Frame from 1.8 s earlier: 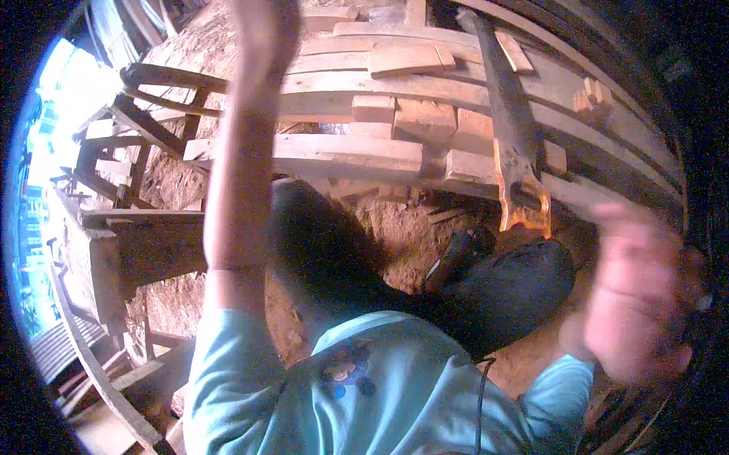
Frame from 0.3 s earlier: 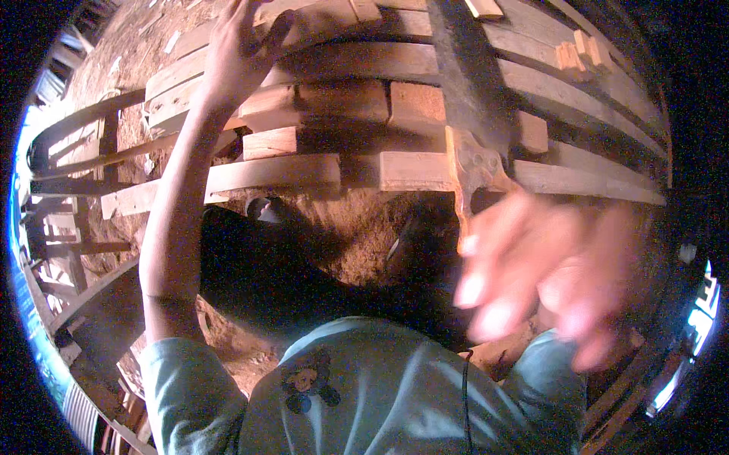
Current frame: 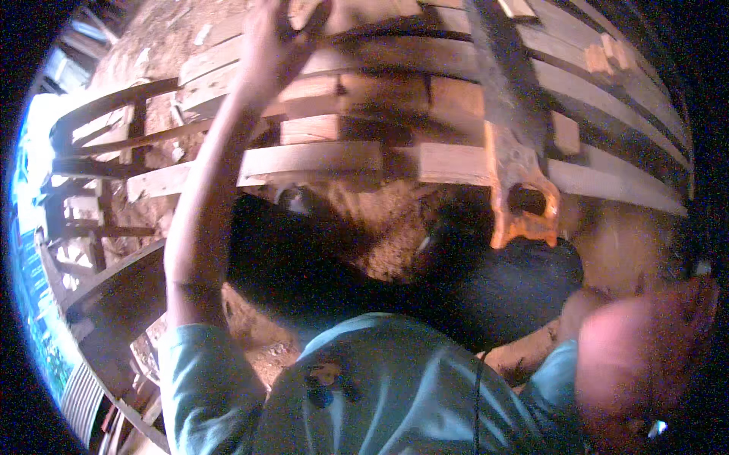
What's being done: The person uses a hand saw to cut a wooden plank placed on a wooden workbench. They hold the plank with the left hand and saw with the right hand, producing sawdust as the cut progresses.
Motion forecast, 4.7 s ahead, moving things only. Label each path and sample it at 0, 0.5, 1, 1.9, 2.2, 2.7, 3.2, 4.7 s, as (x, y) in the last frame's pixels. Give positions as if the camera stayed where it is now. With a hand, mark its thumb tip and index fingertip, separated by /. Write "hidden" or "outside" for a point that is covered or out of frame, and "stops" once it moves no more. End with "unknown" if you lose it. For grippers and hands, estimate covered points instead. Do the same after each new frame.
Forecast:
hand saw with orange handle: (513, 97) (513, 97) (513, 97) (513, 97) (514, 87) (514, 86) (495, 71) (471, 74)
left hand: (327, 3)/outside outside (329, 1)/outside (357, 22)/outside (344, 23)/outside (344, 5)/outside outside (360, 4)/outside
right hand: (615, 372)/(610, 347) (616, 374)/(622, 361) unknown

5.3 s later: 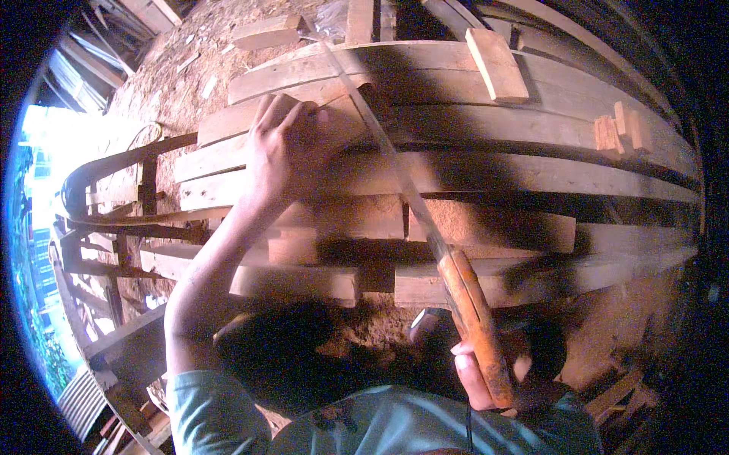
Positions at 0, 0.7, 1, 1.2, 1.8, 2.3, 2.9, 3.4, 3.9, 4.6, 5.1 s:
hand saw with orange handle: (421, 216) (445, 183) (478, 199) (510, 189) (511, 222) (500, 195) (506, 191) (604, 205) (635, 216) (623, 221) (601, 223)
short wooden plank with a cut line: (333, 117) (345, 120) (340, 110) (362, 83) (372, 111) (373, 114) (378, 110) (378, 114) (415, 105) (411, 118) (377, 171)
left hand: (322, 113)/(318, 110) (338, 122)/(333, 85) (328, 120)/(331, 73) (341, 100)/(337, 51) (353, 120)/(357, 80) (348, 120)/(351, 79) (341, 131)/(351, 99) (365, 127)/(365, 87) (419, 124)/(408, 74) (412, 142)/(402, 94) (451, 181)/(431, 157)
right hand: (466, 355)/(468, 338) (473, 322)/(470, 317) (503, 372)/(487, 372) (516, 382)/(500, 382) (525, 391)/(510, 388) (522, 359)/(519, 345) (521, 357)/(519, 339) (588, 378)/(593, 342) (615, 371)/(624, 332) (606, 356)/(618, 319) (585, 365)/(592, 333)

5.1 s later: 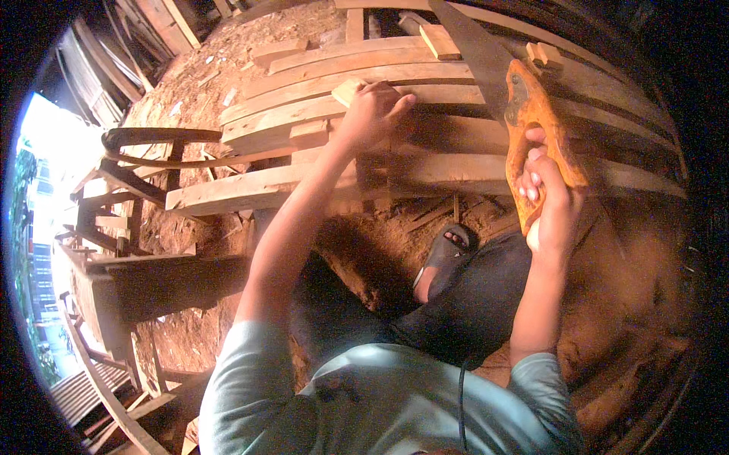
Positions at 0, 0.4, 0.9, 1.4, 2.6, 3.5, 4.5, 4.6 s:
hand saw with orange handle: (507, 85) (486, 58) (502, 56) (488, 53) (521, 75) (408, 105) (390, 95) (398, 99)
short wooden plank with a cut line: (367, 105) (372, 119) (372, 119) (372, 119) (354, 100) (363, 89) (347, 72) (353, 73)
left hand: (413, 102)/(401, 100) (204, 60)/(205, 53) (106, 165)/(102, 156) (77, 173)/(68, 159) (343, 58)/(315, 45) (335, 76)/(333, 80) (341, 77)/(336, 82) (342, 74)/(338, 79)
right hand: (535, 149)/(529, 134) (522, 120)/(518, 106) (530, 104)/(526, 86) (513, 95)/(504, 78) (544, 148)/(538, 131) (437, 216)/(437, 205) (441, 183)/(435, 172) (447, 191)/(440, 178)

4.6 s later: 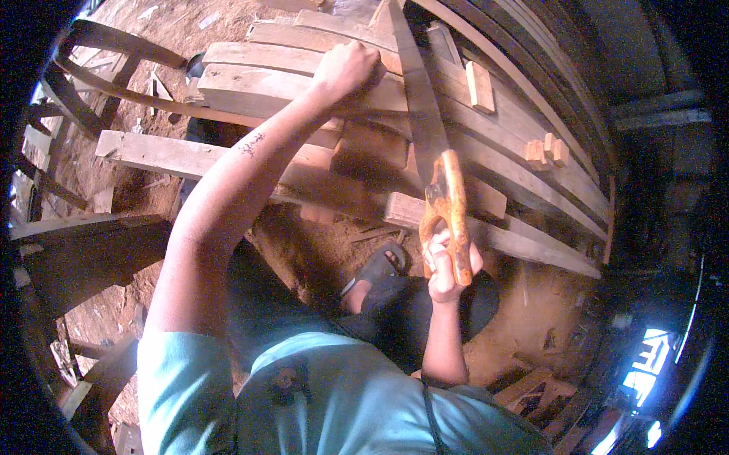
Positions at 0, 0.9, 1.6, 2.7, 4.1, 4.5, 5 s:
hand saw with orange handle: (429, 134) (428, 144) (431, 153) (436, 157) (431, 148) (435, 164) (432, 149)
short wooden plank with a cut line: (384, 71) (371, 82) (378, 90) stops
left hand: (372, 66)/(363, 67) (362, 48)/(349, 41) (388, 112)/(374, 76) (388, 109)/(371, 73) (387, 113)/(363, 73) (372, 98)/(367, 68) (369, 104)/(364, 65)
right hand: (440, 245)/(437, 231) (432, 248)/(428, 242) (431, 253)/(428, 246) (435, 271)/(440, 262) (424, 267)/(427, 259) (433, 282)/(438, 275) (427, 275)/(431, 265)

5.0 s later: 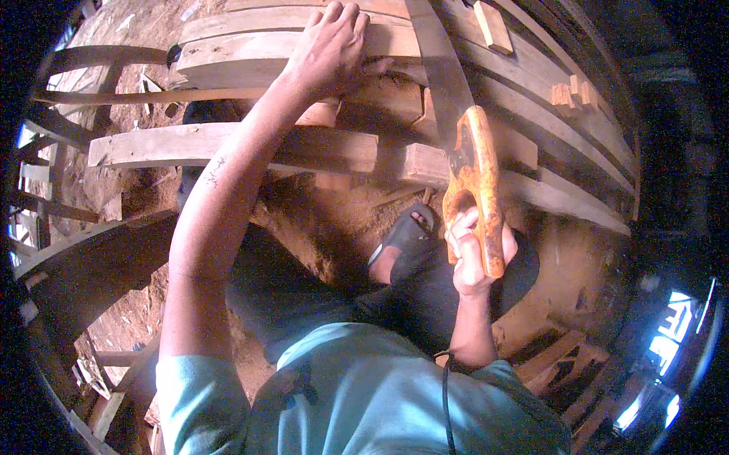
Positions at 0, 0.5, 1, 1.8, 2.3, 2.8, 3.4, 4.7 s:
hand saw with orange handle: (451, 93) (451, 100) (453, 85) (464, 144) (468, 170) (473, 142) (465, 164) (462, 152)
left hand: (373, 53)/(360, 13) (366, 52)/(364, 18) (380, 54)/(361, 14) (374, 49)/(359, 12) (360, 47)/(356, 13) (374, 40)/(354, 14) (357, 39)/(363, 8) (379, 55)/(370, 14)
right hand: (459, 236)/(463, 226) (456, 229)/(456, 222) (459, 214)/(461, 208) (483, 279)/(487, 269) (480, 289)/(482, 282) (504, 284)/(500, 254) (478, 295)/(482, 286) (465, 285)/(468, 278)

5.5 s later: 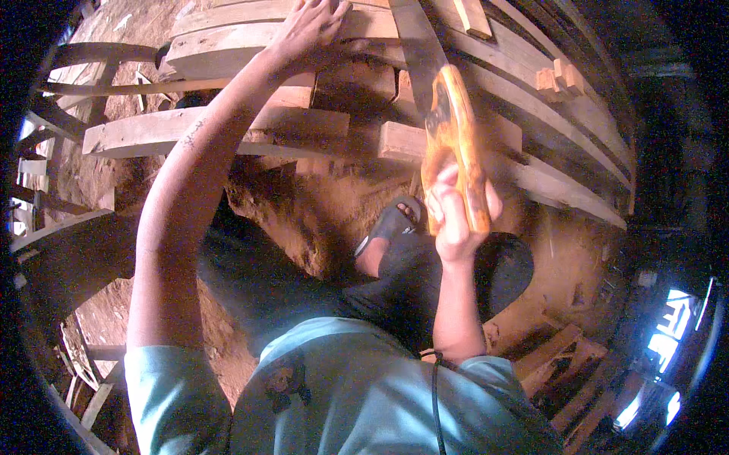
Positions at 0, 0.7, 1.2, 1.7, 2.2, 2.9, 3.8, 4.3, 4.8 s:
hand saw with orange handle: (429, 68) (432, 82) (431, 72) (441, 130) (426, 57) (425, 56) (419, 45) (450, 150) (440, 124)
short wooden plank with a cut line: (359, 25) (363, 35) (365, 29) (363, 31) (366, 30) (366, 29) (368, 31) (372, 29) (370, 39)
left hand: (361, 45)/(343, 10) (364, 52)/(353, 15) (366, 49)/(350, 9) (343, 36)/(350, 10) (366, 48)/(351, 9) (364, 47)/(353, 8) (368, 47)/(358, 8) (361, 38)/(360, 15) (360, 47)/(365, 10)
right hand: (442, 193)/(443, 181) (436, 213)/(437, 203) (439, 204)/(440, 195) (444, 270)/(446, 261) (429, 168)/(428, 164) (424, 171)/(423, 163) (429, 154)/(427, 152) (453, 290)/(453, 286) (444, 266)/(444, 262)

